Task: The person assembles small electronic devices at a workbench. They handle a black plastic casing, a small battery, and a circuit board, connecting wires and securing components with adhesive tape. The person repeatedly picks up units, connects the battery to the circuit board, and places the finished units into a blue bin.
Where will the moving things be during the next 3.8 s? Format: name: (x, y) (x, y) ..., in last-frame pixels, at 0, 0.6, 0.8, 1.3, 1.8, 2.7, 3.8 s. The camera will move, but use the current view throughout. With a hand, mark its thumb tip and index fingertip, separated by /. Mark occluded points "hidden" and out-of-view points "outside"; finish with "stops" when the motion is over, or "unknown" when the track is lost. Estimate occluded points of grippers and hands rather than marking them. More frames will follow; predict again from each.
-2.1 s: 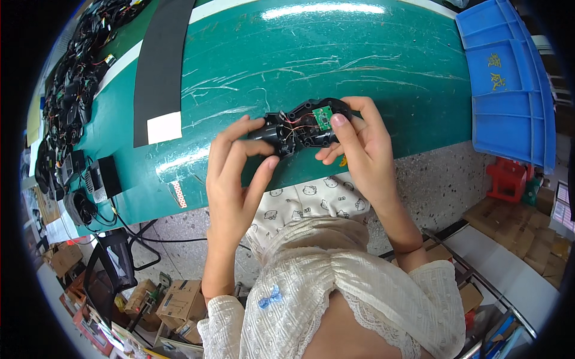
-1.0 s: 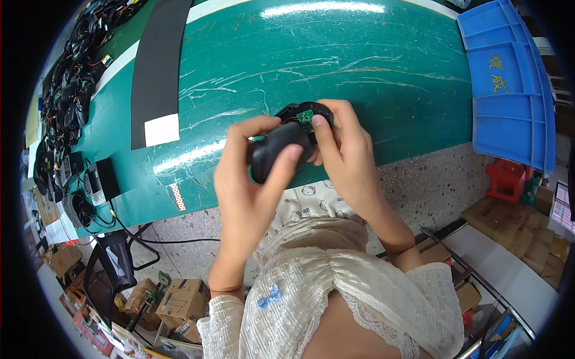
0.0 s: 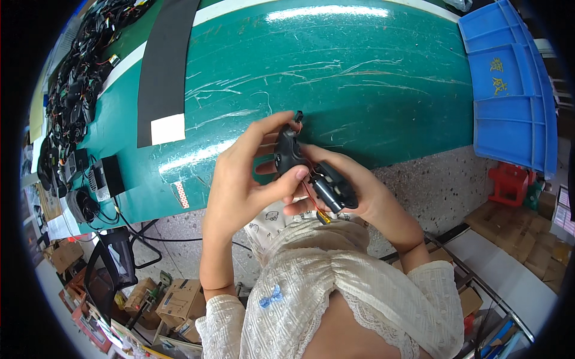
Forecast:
black plastic device casing with wired circuit board and battery: (307, 169) (289, 151) (290, 142) (280, 128) (199, 75) (232, 100) (288, 146)
left hand: (307, 172)/(288, 116) (237, 155)/(253, 102) (241, 153)/(251, 97) (221, 130)/(247, 90) (158, 77)/(188, 49) (184, 93)/(228, 58) (215, 109)/(294, 77)
right hand: (305, 136)/(274, 163) (328, 154)/(298, 148) (344, 122)/(317, 123) (344, 125)/(329, 117) outside (238, 65)/(233, 39) (300, 121)/(305, 111)

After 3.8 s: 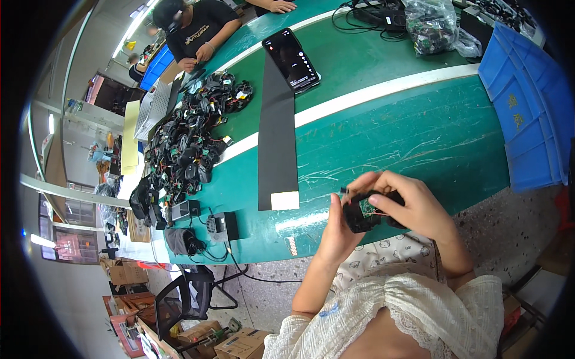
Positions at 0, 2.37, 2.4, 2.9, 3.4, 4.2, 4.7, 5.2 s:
black plastic device casing with wired circuit board and battery: (368, 211) (350, 193) (351, 193) (358, 187) (349, 190) (348, 195) (346, 191) (351, 191)
left hand: (331, 192)/(369, 172) (295, 207)/(358, 163) (296, 207)/(358, 162) (312, 199)/(365, 161) (301, 210)/(354, 156) (281, 219)/(348, 157) (303, 222)/(354, 159) (310, 222)/(360, 157)
right hand: (374, 197)/(377, 191) (364, 209)/(362, 192) (363, 211)/(362, 194) (360, 193)/(360, 179) (358, 198)/(361, 182) (364, 202)/(362, 190) (352, 218)/(352, 201) (361, 211)/(357, 197)

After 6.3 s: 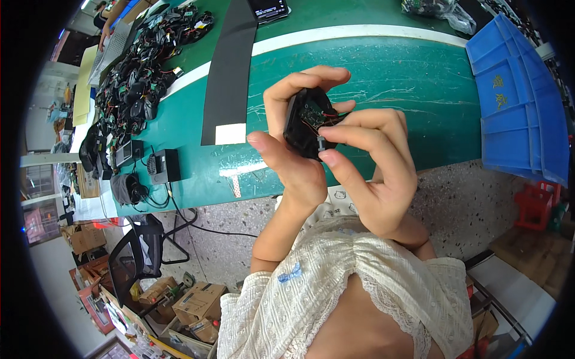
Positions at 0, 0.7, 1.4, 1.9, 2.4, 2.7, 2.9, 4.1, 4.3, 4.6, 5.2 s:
black plastic device casing with wired circuit board and battery: (310, 122) (313, 129) (320, 125) (327, 125) (328, 134) (334, 133) (344, 126) (360, 128) (360, 129) (362, 129) (367, 128)
left hand: (229, 142)/(312, 75) (246, 151)/(302, 79) (276, 131)/(321, 84) (296, 126)/(332, 93) (303, 113)/(335, 109) (298, 90)/(306, 86) (307, 86)/(312, 79) (335, 126)/(340, 105) (336, 126)/(336, 109) (345, 131)/(338, 110) (348, 144)/(345, 120)
right hand: (324, 154)/(331, 132) (315, 169)/(329, 153) (328, 160)/(335, 144) (330, 160)/(341, 152) (323, 153)/(317, 104) (326, 140)/(323, 113) (337, 123)/(339, 100) (350, 122)/(345, 89) (359, 118)/(348, 82) (367, 123)/(370, 64) (372, 124)/(426, 62)

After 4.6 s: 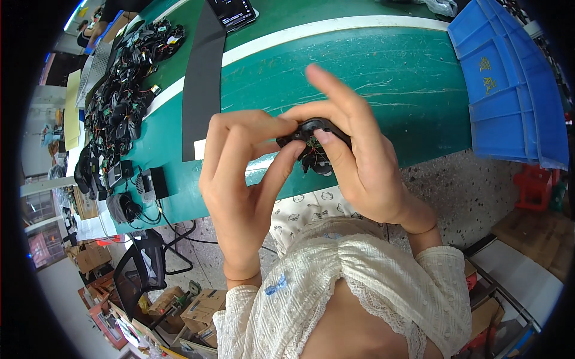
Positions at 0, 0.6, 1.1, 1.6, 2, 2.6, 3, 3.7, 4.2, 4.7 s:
black plastic device casing with wired circuit board and battery: (316, 142) (319, 141) (321, 143) (319, 138) (290, 111) (291, 96) (296, 108) (293, 107) (301, 118) (280, 114)
left hand: (301, 145)/(287, 125) (304, 158)/(297, 134) (305, 151)/(301, 131) (305, 145)/(300, 124) (270, 112)/(275, 103) (251, 102)/(265, 100) (281, 127)/(270, 75) (278, 114)/(255, 74) (313, 128)/(288, 83) (298, 118)/(301, 106)
right hand: (324, 132)/(315, 70) (331, 133)/(375, 57) (333, 140)/(374, 68) (333, 127)/(331, 63) (294, 125)/(307, 64) (301, 122)/(318, 93) (311, 132)/(326, 97) (306, 149)/(293, 94) (280, 143)/(306, 81) (275, 142)/(278, 108)

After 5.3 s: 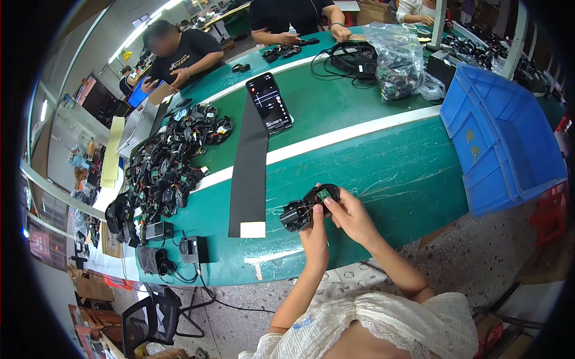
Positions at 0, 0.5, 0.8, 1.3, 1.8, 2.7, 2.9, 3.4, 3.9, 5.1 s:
black plastic device casing with wired circuit board and battery: (311, 206) (320, 221) (319, 234) (296, 218) (301, 217) (305, 221) (309, 227) (314, 226) (314, 226) (321, 227)
left hand: (321, 206)/(319, 195) (286, 229)/(286, 214) (324, 233)/(323, 220) (299, 214)/(302, 200) (303, 215)/(299, 207) (313, 214)/(284, 193) (317, 218)/(287, 197) (322, 226)/(294, 196) (328, 230)/(297, 198) (331, 229)/(306, 204)
right hand: (326, 201)/(326, 201) (329, 214)/(334, 207) (324, 232)/(328, 220) (345, 210)/(334, 198) (356, 191)/(349, 174) (343, 227)/(340, 208) (341, 229)/(340, 215) (340, 222)/(344, 205) (337, 223)/(342, 211) (337, 222)/(339, 213)

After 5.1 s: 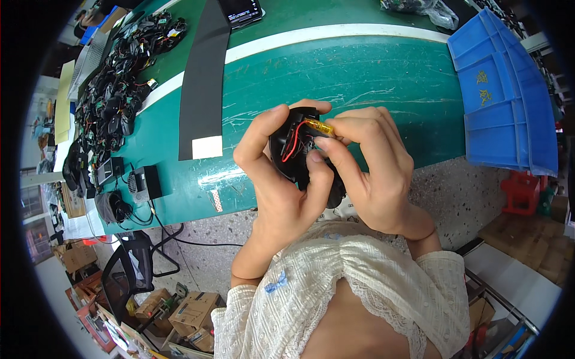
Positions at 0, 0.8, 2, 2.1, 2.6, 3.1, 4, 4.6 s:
black plastic device casing with wired circuit board and battery: (301, 146) (294, 157) (299, 153) (299, 156) (279, 132) (284, 134) stops
left hand: (315, 149)/(280, 107) (298, 151)/(272, 114) (304, 148)/(292, 115) (305, 145)/(295, 115) (283, 124)/(273, 98) (274, 113)/(284, 99) (288, 122)/(271, 92) (288, 135)/(275, 97)
right hand: (325, 140)/(333, 126) (318, 153)/(326, 138) (318, 147)/(325, 134) (319, 148)/(326, 135) (328, 129)/(332, 90) (311, 131)/(313, 95) (313, 143)/(309, 116) (309, 161)/(304, 125)

